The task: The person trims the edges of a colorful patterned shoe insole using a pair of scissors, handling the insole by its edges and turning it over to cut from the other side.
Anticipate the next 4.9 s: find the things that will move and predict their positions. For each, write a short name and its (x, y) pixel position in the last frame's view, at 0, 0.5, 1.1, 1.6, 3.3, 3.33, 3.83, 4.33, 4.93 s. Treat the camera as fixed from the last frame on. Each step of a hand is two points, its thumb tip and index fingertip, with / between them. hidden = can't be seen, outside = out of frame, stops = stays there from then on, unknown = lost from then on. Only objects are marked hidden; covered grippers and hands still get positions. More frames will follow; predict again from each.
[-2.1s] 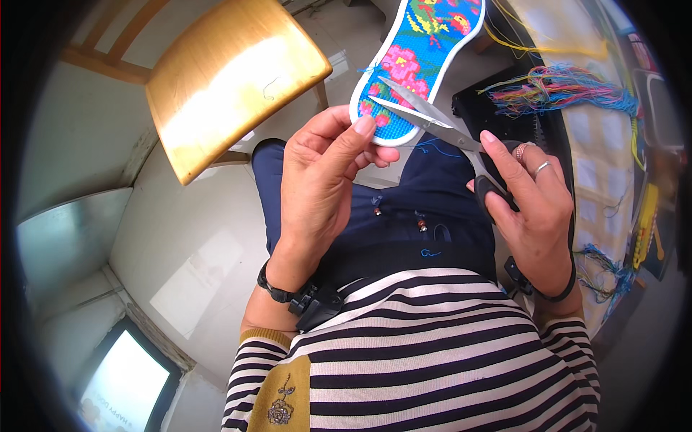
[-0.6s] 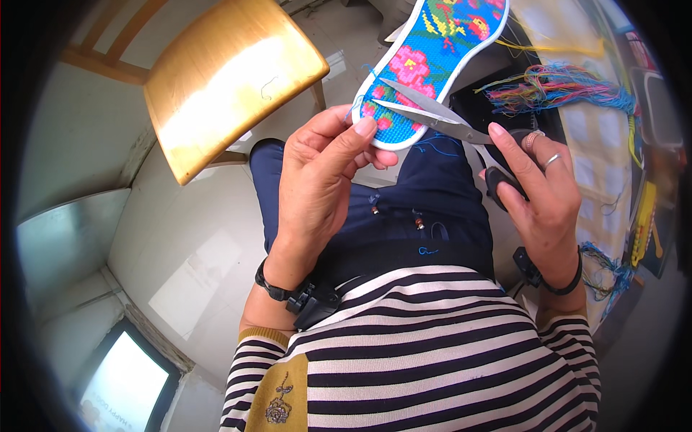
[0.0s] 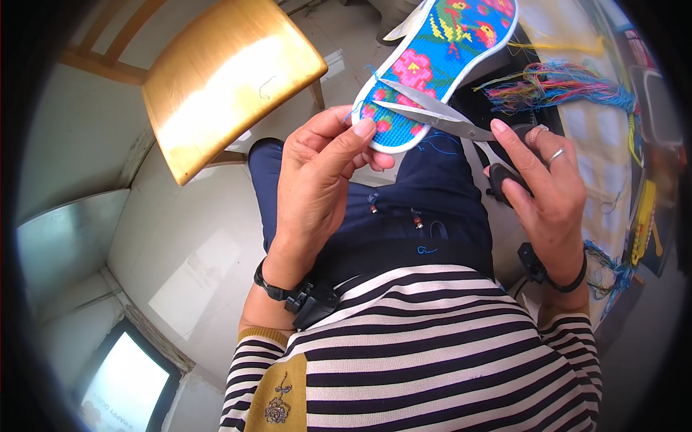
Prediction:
blue floral embroidered insole: (436, 59) (448, 68) (448, 90) (457, 102) (437, 71) (435, 70) (433, 72) (431, 68) (441, 80)
black-handled scissors: (471, 131) (468, 121) (482, 128) (481, 129) (489, 125) (483, 130) (471, 136) (487, 140) (482, 143)
right hand: (513, 179)/(499, 127) (502, 178)/(493, 122) (534, 171)/(515, 121) (531, 172)/(513, 122) (525, 180)/(519, 126) (522, 183)/(515, 130) (512, 185)/(498, 135) (525, 196)/(517, 139) (526, 193)/(513, 145)

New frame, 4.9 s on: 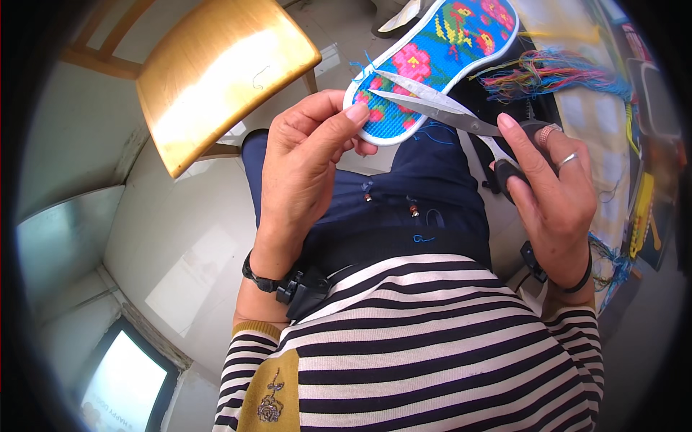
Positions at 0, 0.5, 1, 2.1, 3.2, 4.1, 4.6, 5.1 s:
blue floral embroidered insole: (432, 60) (442, 77) (443, 96) (450, 89) (450, 97) (445, 92) (464, 77) (441, 77)
black-handled scissors: (476, 125) (479, 126) (480, 136) (476, 132) (472, 138) (464, 133) (463, 139) (471, 131)
left hand: (357, 110)/(371, 103) (359, 104)/(375, 108) (366, 118)/(376, 116) (358, 110)/(370, 106) (354, 112)/(373, 118) (351, 109)/(370, 112) (346, 107)/(366, 104) (344, 107)/(360, 100)
right hand: (522, 177)/(508, 125) (529, 176)/(514, 125) (523, 174)/(512, 133) (519, 177)/(507, 130) (510, 173)/(499, 135) (505, 165)/(492, 130) (484, 210)/(465, 156) (518, 174)/(504, 128)

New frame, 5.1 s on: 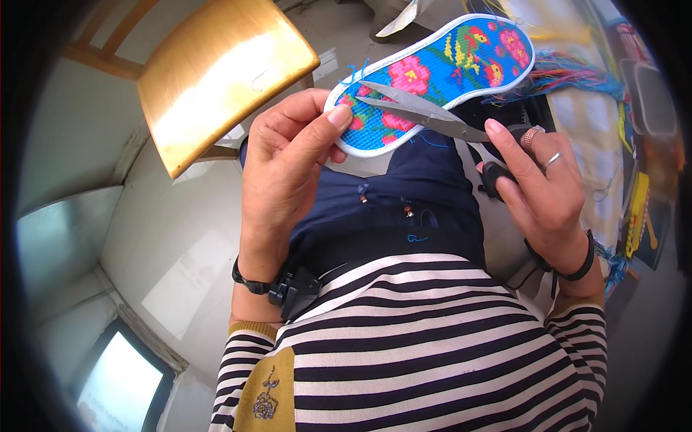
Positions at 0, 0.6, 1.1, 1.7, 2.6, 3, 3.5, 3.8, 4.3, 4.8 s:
blue floral embroidered insole: (432, 79) (434, 86) (438, 89) (443, 92) (447, 109) (448, 117) (453, 102) (448, 95) (448, 85) (442, 80)
black-handled scissors: (463, 131) (499, 113) (473, 133) (478, 131) (483, 133) (475, 137) (479, 126) (481, 134) (479, 135) (484, 138)
left hand: (341, 108)/(356, 101) (345, 117)/(359, 102) (349, 114)/(362, 104) (349, 114)/(364, 106) (349, 115)/(365, 110) (353, 117)/(367, 121) (349, 110)/(368, 109) (347, 108)/(364, 104) stops
right hand: (510, 173)/(495, 127) (529, 171)/(519, 121) (519, 181)/(507, 128) (523, 178)/(511, 128) (531, 176)/(515, 127) (522, 174)/(504, 132) (509, 178)/(498, 128) (524, 180)/(511, 131) (526, 177)/(511, 129) (527, 187)/(513, 135)

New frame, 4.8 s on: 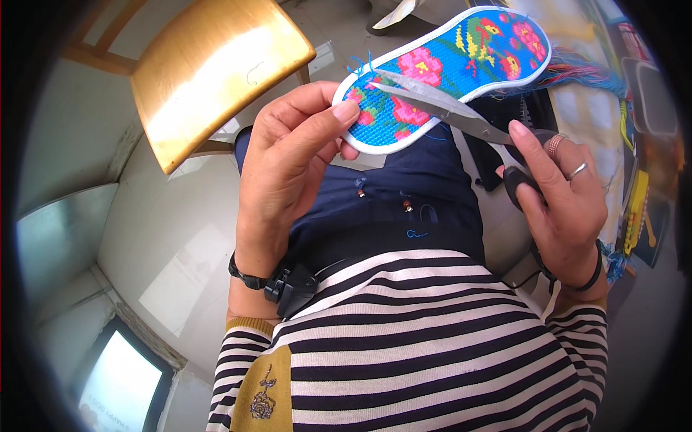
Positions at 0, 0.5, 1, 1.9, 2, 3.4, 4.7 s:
blue floral embroidered insole: (446, 71) (434, 64) (409, 34) (414, 30) (415, 30) (429, 39) (453, 107)
black-handled scissors: (487, 132) (478, 132) (465, 129) (473, 125) (473, 125) (479, 121) (490, 134)
left hand: (345, 104)/(366, 95) (342, 105)/(363, 90) (353, 95)/(365, 85) (346, 95)/(363, 88) (345, 97)/(362, 87) (357, 92)/(377, 88) (363, 109)/(376, 108)
right hand: (530, 183)/(517, 130) (522, 182)/(511, 131) (506, 179)/(496, 129) (518, 177)/(507, 126) (519, 177)/(508, 125) (526, 175)/(513, 121) (546, 179)/(524, 130)

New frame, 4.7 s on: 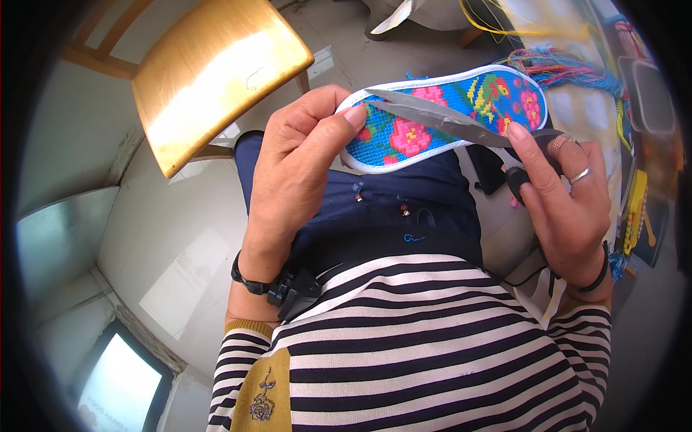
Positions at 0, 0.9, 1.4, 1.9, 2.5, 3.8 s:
blue floral embroidered insole: (446, 110) (455, 106) (451, 98) (449, 71) (454, 61) (430, 43)
black-handled scissors: (483, 136) (488, 121) (480, 138) (485, 131) (484, 133) (480, 137)
left hand: (357, 114)/(371, 113) (353, 98)/(372, 111) (352, 102)/(372, 113) (366, 123)/(376, 110) (366, 129)/(382, 109) (374, 120)/(381, 103)
right hand: (541, 180)/(517, 131) (521, 176)/(515, 121) (525, 182)/(512, 135) (523, 181)/(518, 129) (522, 178)/(515, 133) (521, 189)/(513, 139)

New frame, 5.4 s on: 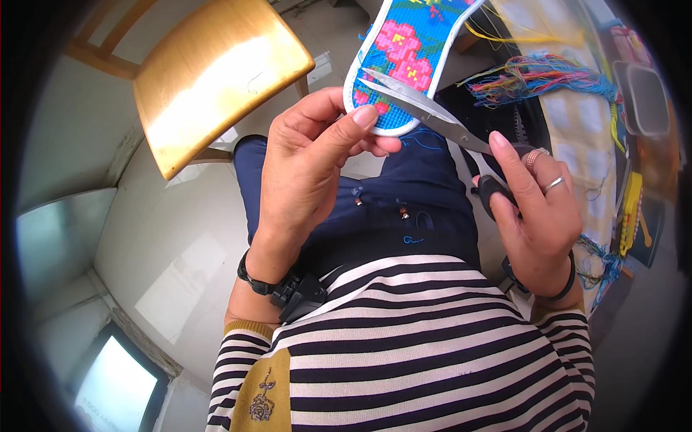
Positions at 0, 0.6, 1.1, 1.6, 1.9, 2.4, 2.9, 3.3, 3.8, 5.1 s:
blue floral embroidered insole: (414, 32) (409, 37) (408, 37) (407, 33) (409, 33) (392, 30) (395, 24) (399, 20) (407, 27) (446, 88)
black-handled scissors: (465, 137) (466, 140) (467, 143) (466, 143) (467, 142) (450, 141) (442, 138) (479, 113) (475, 129) (489, 134)
left hand: (364, 112)/(379, 100) (374, 112)/(384, 101) (376, 113)/(385, 102) (376, 110)/(385, 100) (379, 112)/(386, 99) (372, 109)/(379, 95) (363, 107)/(376, 90) (361, 104)/(378, 97) (360, 107)/(378, 91) (366, 117)/(381, 118)
right hand: (503, 191)/(499, 137) (506, 195)/(501, 141) (507, 196)/(502, 143) (504, 200)/(500, 145) (507, 196)/(502, 144) (489, 195)/(482, 144) (469, 192)/(467, 140) (499, 171)/(500, 118) (517, 180)/(509, 130) (536, 170)/(523, 128)

